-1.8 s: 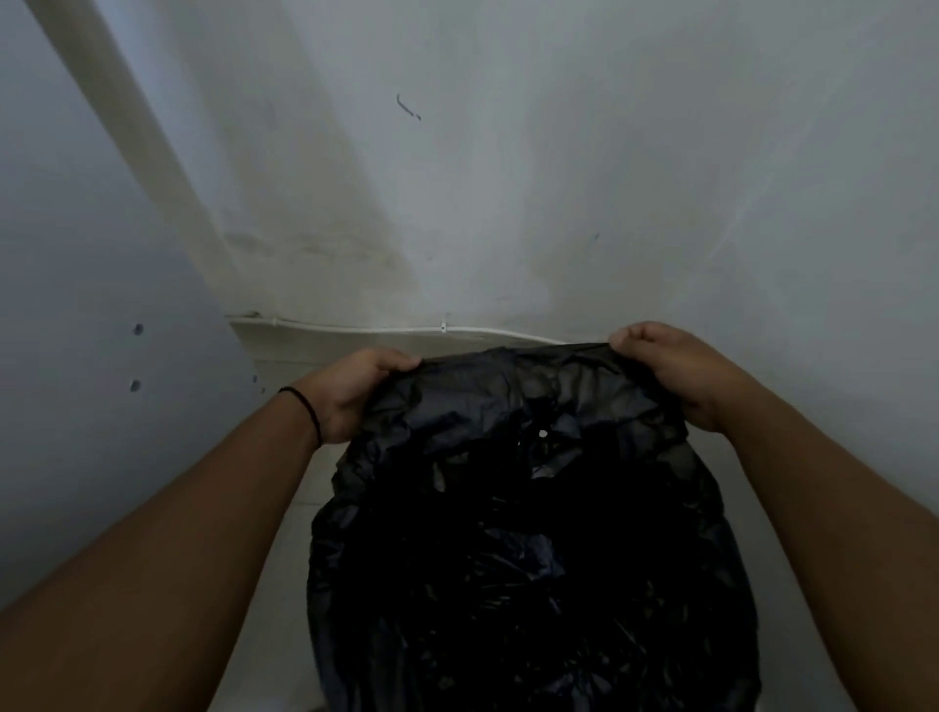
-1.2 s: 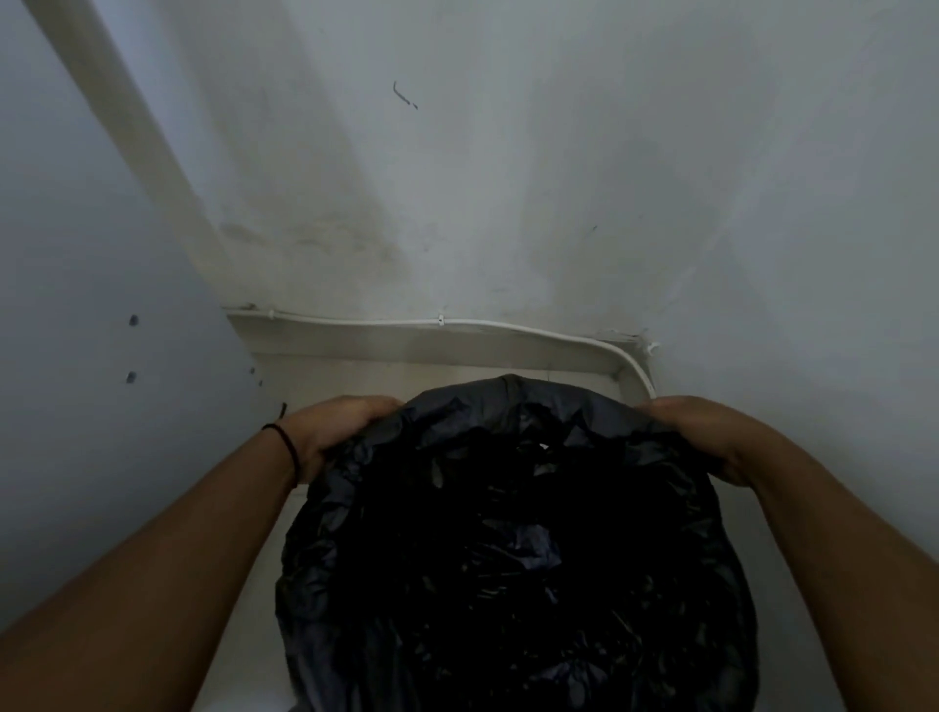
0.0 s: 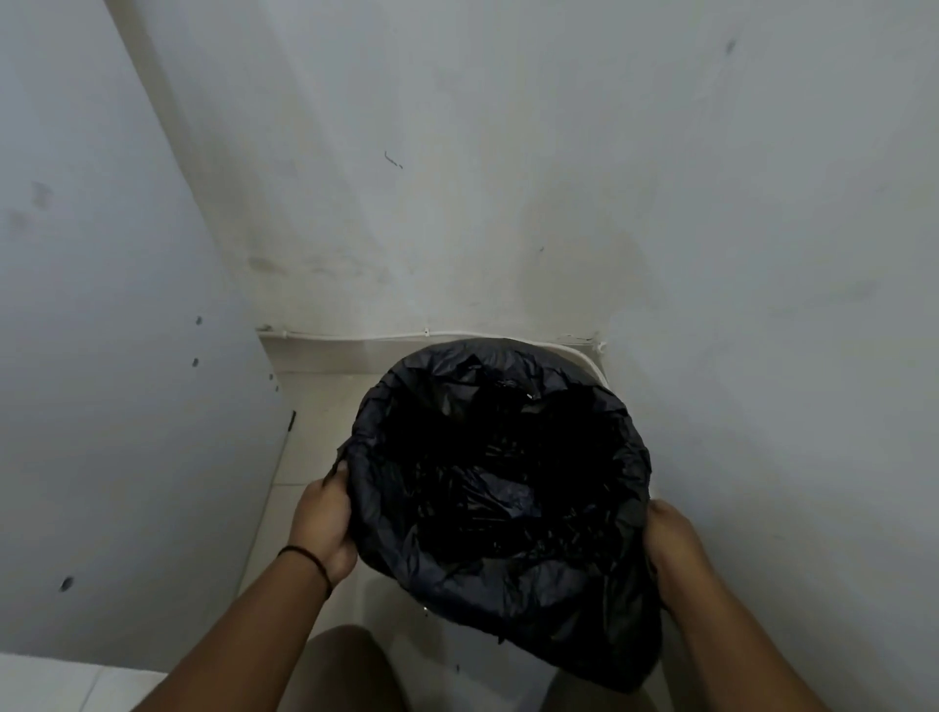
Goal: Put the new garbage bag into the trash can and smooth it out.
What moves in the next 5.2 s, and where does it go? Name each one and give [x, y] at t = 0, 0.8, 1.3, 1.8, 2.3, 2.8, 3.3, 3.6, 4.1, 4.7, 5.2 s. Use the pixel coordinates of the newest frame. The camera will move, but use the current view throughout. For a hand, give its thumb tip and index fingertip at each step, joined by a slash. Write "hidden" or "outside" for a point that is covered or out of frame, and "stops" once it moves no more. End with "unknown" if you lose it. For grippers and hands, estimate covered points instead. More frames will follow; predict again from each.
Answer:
black garbage bag: [502, 492] [505, 518] [499, 522] [500, 506] [502, 503] [498, 486] [497, 489] [496, 492] [496, 499] [515, 486] [522, 475]
perforated plastic trash can: hidden hidden hidden hidden hidden [488, 522] [488, 522] [488, 522] [488, 522] [510, 515] [517, 504]
left hand: [350, 460]/[378, 457] [403, 584]/[368, 569] [426, 619]/[382, 585] [456, 626]/[445, 597] [500, 645]/[486, 589] [525, 639]/[540, 623] [548, 646]/[559, 639] [552, 649]/[553, 639] [545, 653]/[550, 640] [523, 630]/[543, 558] [550, 596]/[576, 557]
right hand: [630, 510]/[614, 522] [632, 586]/[658, 573] [584, 616]/[647, 581] [593, 616]/[586, 608] [547, 642]/[537, 607] [526, 647]/[526, 635] [534, 647]/[519, 620] [545, 643]/[567, 653] [539, 645]/[534, 668] [577, 618]/[560, 607] [575, 611]/[574, 592]

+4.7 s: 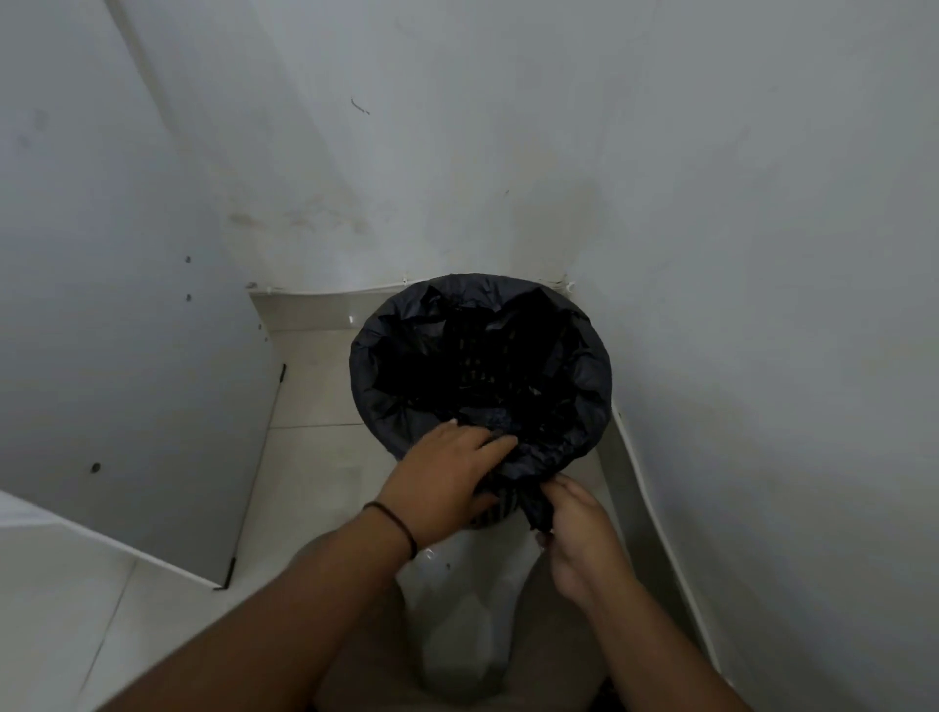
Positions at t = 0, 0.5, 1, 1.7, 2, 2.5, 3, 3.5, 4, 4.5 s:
black garbage bag: [481, 377] [488, 370] [489, 368] [486, 367] [486, 367] [482, 364] [483, 363] [473, 371] [469, 390] [469, 395]
perforated plastic trash can: [478, 404] [485, 396] [486, 392] [483, 390] [483, 390] [479, 387] [481, 385] [471, 392] [469, 406] [475, 409]
left hand: [492, 490]/[508, 434] [515, 463]/[537, 435] [517, 462]/[536, 442] [511, 465]/[528, 448] [510, 466]/[528, 450] [513, 462]/[525, 450] [518, 459]/[528, 445] [518, 470]/[530, 462] [537, 478]/[541, 470] [458, 485]/[453, 494]
right hand: [538, 481]/[524, 472] [537, 477]/[537, 463] [550, 464]/[541, 457] [552, 464]/[540, 458] [554, 455]/[544, 435] [551, 451]/[543, 433] [551, 456]/[539, 441] [578, 416]/[552, 423] [582, 431]/[572, 431] [500, 456]/[519, 465]

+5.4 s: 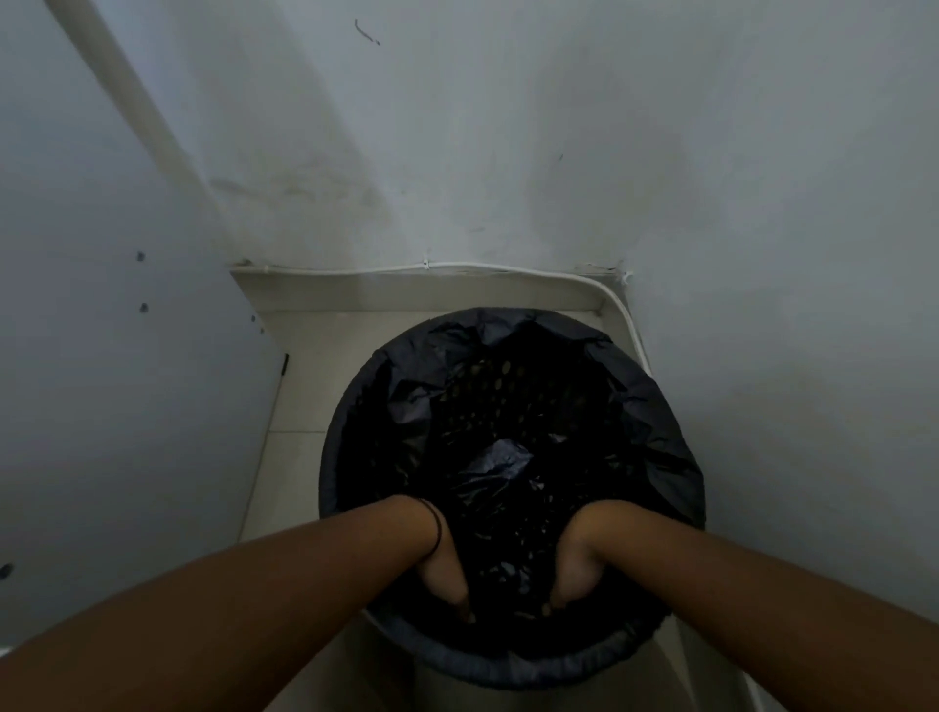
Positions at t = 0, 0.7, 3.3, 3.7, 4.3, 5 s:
black garbage bag: [508, 484] [514, 455] [516, 469] [509, 472] [499, 476] [505, 465]
left hand: [474, 601]/[463, 569] [467, 521]/[465, 488] [479, 478]/[473, 467] unknown

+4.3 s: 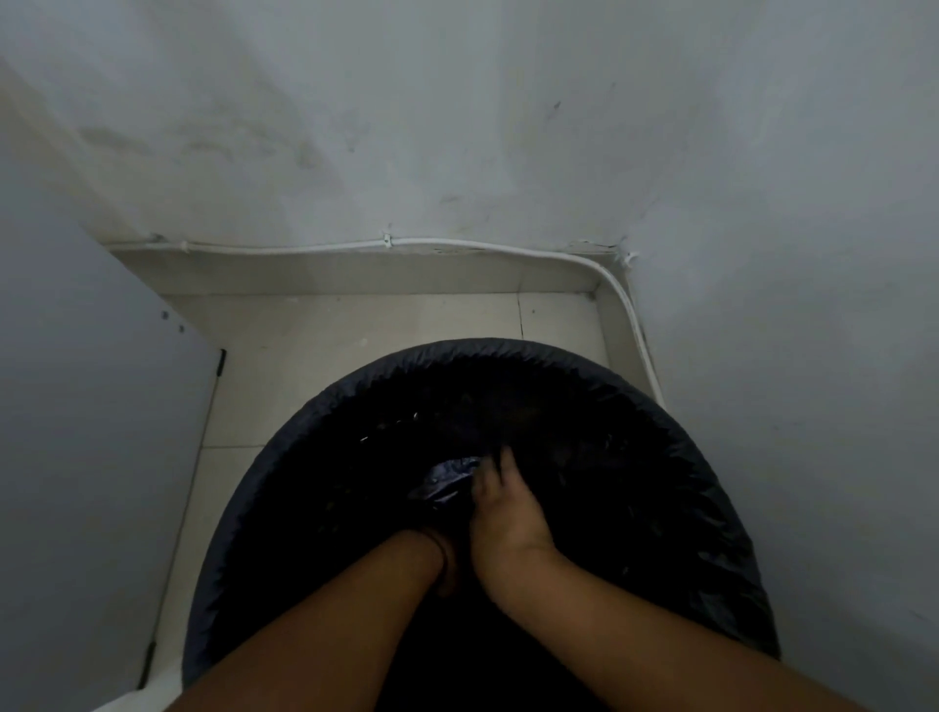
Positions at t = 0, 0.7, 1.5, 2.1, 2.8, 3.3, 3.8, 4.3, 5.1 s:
black garbage bag: [477, 506] [483, 496] [479, 536] [482, 531] [493, 546] [483, 549] [485, 584] [487, 595] [455, 348]
perforated plastic trash can: [480, 526] [480, 526] [480, 526] [480, 526] [480, 526] [480, 526] [480, 526] [483, 532] [457, 378]
left hand: [446, 580]/[456, 547] [442, 518]/[433, 504] [414, 662]/[380, 633] [519, 697]/[520, 629] [453, 604]/[420, 548] [389, 562]/[363, 539] [343, 625]/[356, 596] [238, 599]/[268, 567] [279, 373]/[280, 339]
right hand: [483, 527]/[469, 471] [519, 546]/[505, 495] [500, 651]/[517, 622] [563, 585]/[560, 531] [508, 639]/[513, 540] [490, 554]/[505, 514] [538, 533]/[551, 511] [675, 668]/[667, 648] [604, 389]/[607, 369]

